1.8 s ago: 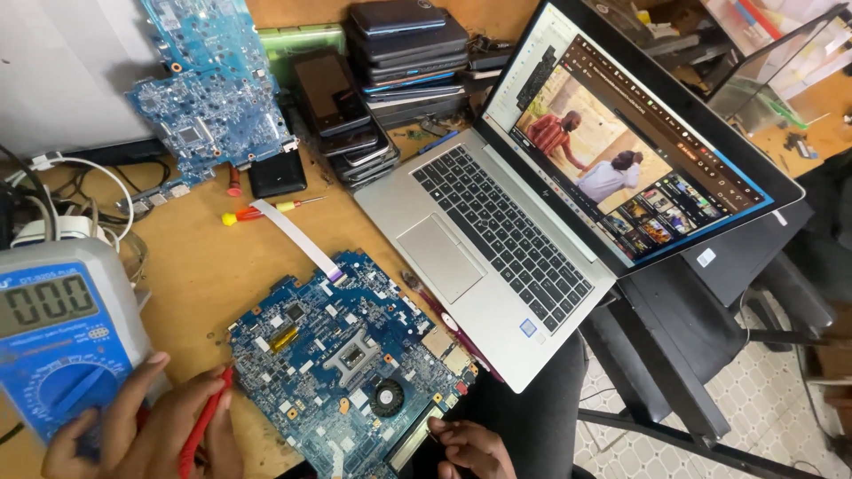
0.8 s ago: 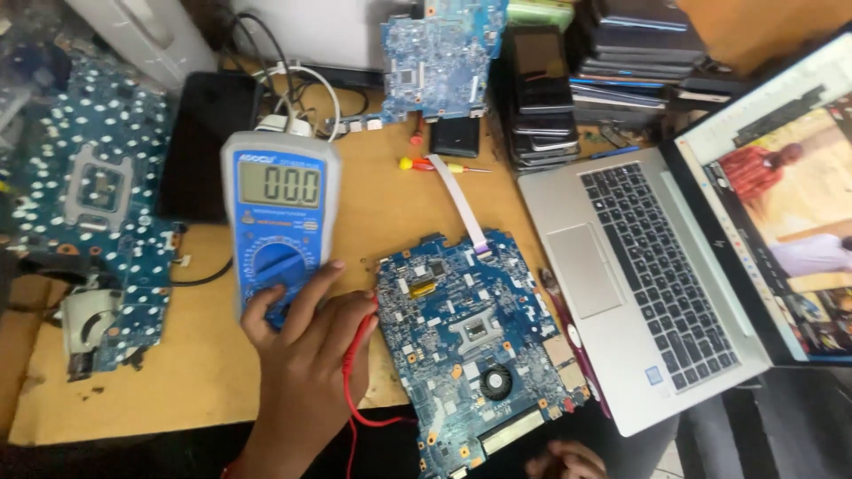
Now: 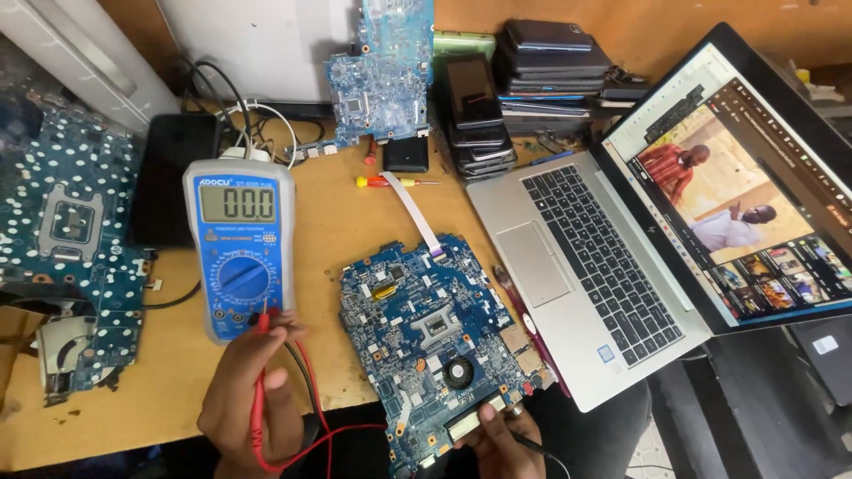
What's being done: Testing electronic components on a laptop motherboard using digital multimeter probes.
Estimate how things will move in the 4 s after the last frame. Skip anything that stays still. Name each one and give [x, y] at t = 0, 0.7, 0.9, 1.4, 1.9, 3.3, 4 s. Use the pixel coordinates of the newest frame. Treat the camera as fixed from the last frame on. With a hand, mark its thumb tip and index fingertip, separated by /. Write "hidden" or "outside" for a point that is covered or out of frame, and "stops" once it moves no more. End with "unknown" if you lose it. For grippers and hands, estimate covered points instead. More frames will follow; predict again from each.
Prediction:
blue laptop motherboard with white ribbon cable: [435, 341] [433, 334] [426, 334] [420, 327] [417, 326] [414, 328] [410, 325]
red multimeter probe: [260, 379] [308, 363] stops
left hand: [276, 373]/[279, 334] [340, 333]/[331, 327] [350, 338]/[333, 330] [345, 337]/[334, 337] [344, 336]/[333, 337] stops
right hand: [479, 402]/[491, 413] [487, 417]/[489, 387] [483, 418]/[488, 386] [479, 417]/[486, 393] [482, 419]/[482, 402] [485, 421]/[489, 389] [484, 419]/[483, 388]

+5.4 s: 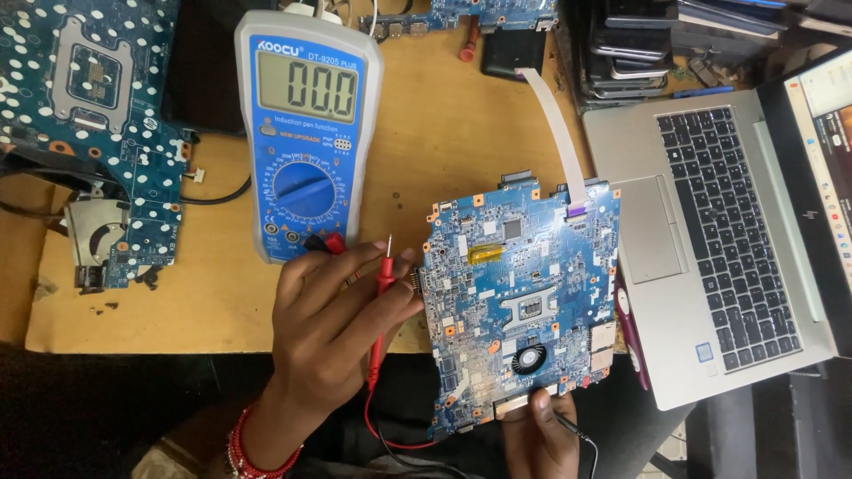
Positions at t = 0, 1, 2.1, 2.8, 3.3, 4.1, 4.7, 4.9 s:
blue laptop motherboard with white ribbon cable: [520, 306] [520, 307] [519, 307] [498, 303] [494, 294] [493, 293] [509, 303] [508, 303]
red multimeter probe: [379, 317] [381, 319] [376, 302] [379, 286] [371, 285] [359, 279] [364, 291] [361, 295]
left hand: [420, 283]/[409, 295] [421, 290]/[408, 296] [406, 285]/[426, 251] [424, 262]/[420, 247] [389, 314]/[366, 217] [348, 324]/[393, 214] [349, 341]/[422, 259] [347, 347]/[425, 262]
right hand: [538, 392]/[541, 354] [536, 392]/[532, 365] [532, 388]/[530, 379] [525, 390]/[513, 373] [522, 386]/[525, 389] [523, 386]/[537, 410] [540, 390]/[529, 373] [567, 398]/[548, 391]

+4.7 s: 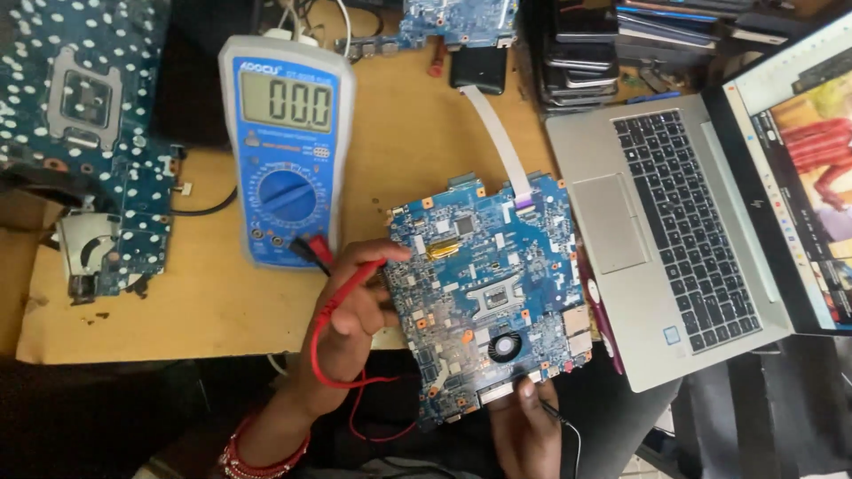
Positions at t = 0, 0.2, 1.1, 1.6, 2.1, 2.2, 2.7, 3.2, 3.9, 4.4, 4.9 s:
blue laptop motherboard with white ribbon cable: [487, 297] [486, 296] [468, 298] [461, 298] [454, 299] [456, 300] [460, 298] [484, 298] stops
black multimeter probe: [549, 408] [546, 401] [529, 357] [532, 351] [531, 354] [531, 362] [557, 431] [564, 440] [565, 434] [571, 430] [564, 427]
left hand: [335, 325]/[403, 256] [333, 329]/[405, 259] [328, 333]/[403, 266] [331, 339]/[404, 261] [332, 329]/[403, 261] [329, 330]/[404, 261] [327, 334]/[401, 271] [336, 335]/[400, 268] [354, 300]/[399, 258] [337, 316]/[393, 263] [332, 316]/[397, 262]
right hand: [524, 381]/[513, 367] [549, 388]/[531, 382] [589, 346]/[524, 279] [587, 332]/[523, 280] [594, 337]/[523, 308] [595, 345]/[522, 327] [604, 420]/[528, 414] [541, 427]/[502, 429] [537, 416]/[510, 406] [545, 401]/[524, 389] [534, 396]/[521, 407]

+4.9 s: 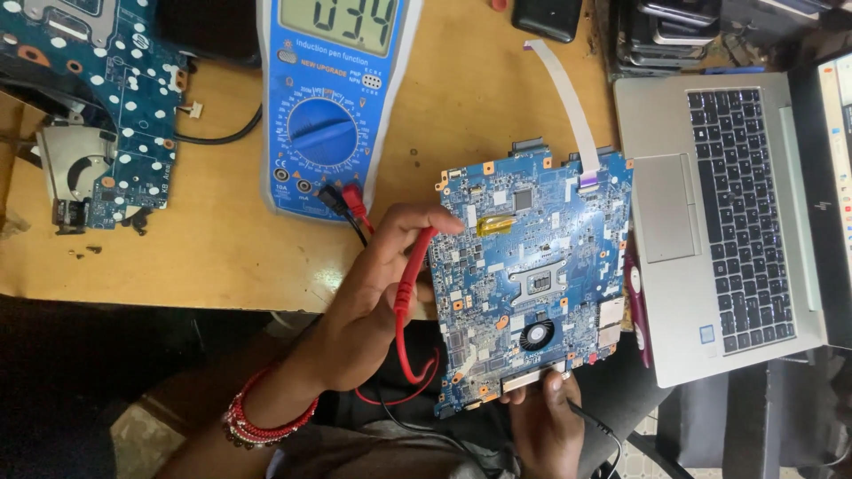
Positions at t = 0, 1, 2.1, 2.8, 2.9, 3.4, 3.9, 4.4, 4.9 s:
blue laptop motherboard with white ribbon cable: [531, 277] [609, 320] [596, 315] [559, 294] stops
red multimeter probe: [413, 267] [484, 365] [484, 336] [435, 277] [435, 279] [431, 291] [436, 294] [440, 296] [445, 299]
black multimeter probe: [582, 412] [623, 466] [626, 467] [610, 451] [626, 456] [677, 453] [571, 370] [548, 349] [544, 346]
left hand: [400, 289]/[456, 229] [481, 409]/[529, 297] [478, 377]/[519, 272] [458, 279]/[477, 242] [467, 273]/[478, 245] [471, 276]/[473, 256] [470, 276]/[472, 258] [472, 275]/[475, 261] [472, 275]/[477, 269]
right hand: [553, 378]/[538, 387] [607, 430]/[600, 374] [606, 430]/[586, 386] [590, 389]/[576, 431] [613, 398]/[588, 431] [660, 426]/[665, 421] [539, 362]/[551, 348] [508, 338]/[514, 330] [503, 335]/[512, 326]

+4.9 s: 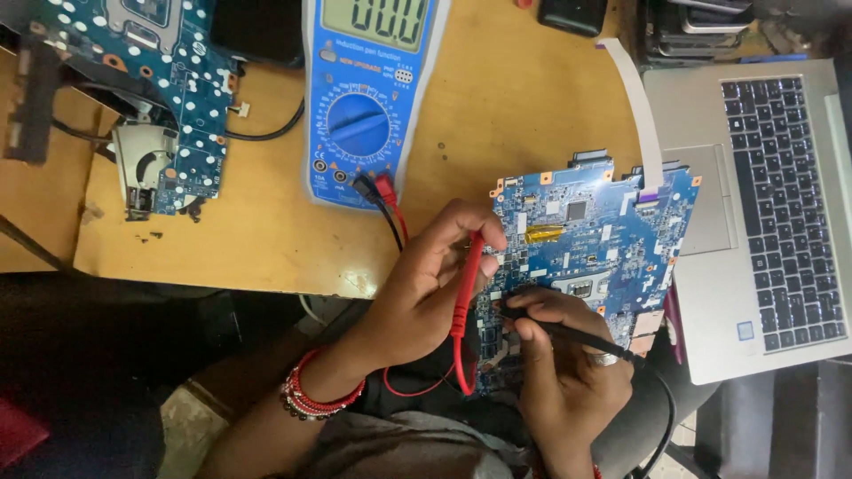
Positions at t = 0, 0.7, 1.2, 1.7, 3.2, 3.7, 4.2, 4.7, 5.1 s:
black multimeter probe: [566, 333] [569, 331] [570, 331] [556, 352] [559, 352] [559, 353] [562, 355] [572, 388] [575, 391]
right hand: [524, 321]/[534, 313] [526, 320]/[533, 314] [530, 322]/[537, 316] [521, 330]/[532, 333] [519, 330]/[531, 333] [515, 329]/[530, 335] [516, 332]/[531, 337] [540, 366]/[553, 370] [543, 368]/[549, 368]

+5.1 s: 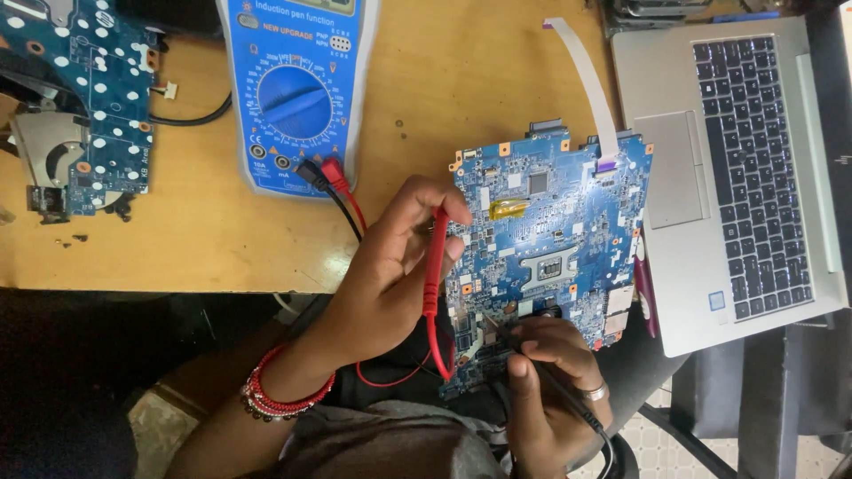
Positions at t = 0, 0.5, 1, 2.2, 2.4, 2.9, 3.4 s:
blue laptop motherboard with white ribbon cable: [543, 259] [541, 259] [542, 257] [548, 267] [546, 275] [563, 286] [570, 272]
red multimeter probe: [434, 259] [436, 253] [436, 248] [420, 257] [408, 250] [385, 243] [366, 250]
black multimeter probe: [550, 377] [540, 371] [525, 367] [633, 376] [622, 352] [680, 397] hidden
left hand: [461, 241]/[465, 227] [456, 244]/[464, 223] [458, 238]/[464, 219] [452, 240]/[462, 229] [450, 239]/[456, 231] [427, 232]/[452, 226] [415, 240]/[442, 229]
right hand: [517, 355]/[524, 353] [515, 356]/[522, 348] [501, 360]/[505, 339] [587, 358]/[584, 366] [565, 344]/[569, 343] [628, 375]/[623, 365] [653, 411]/[659, 382]

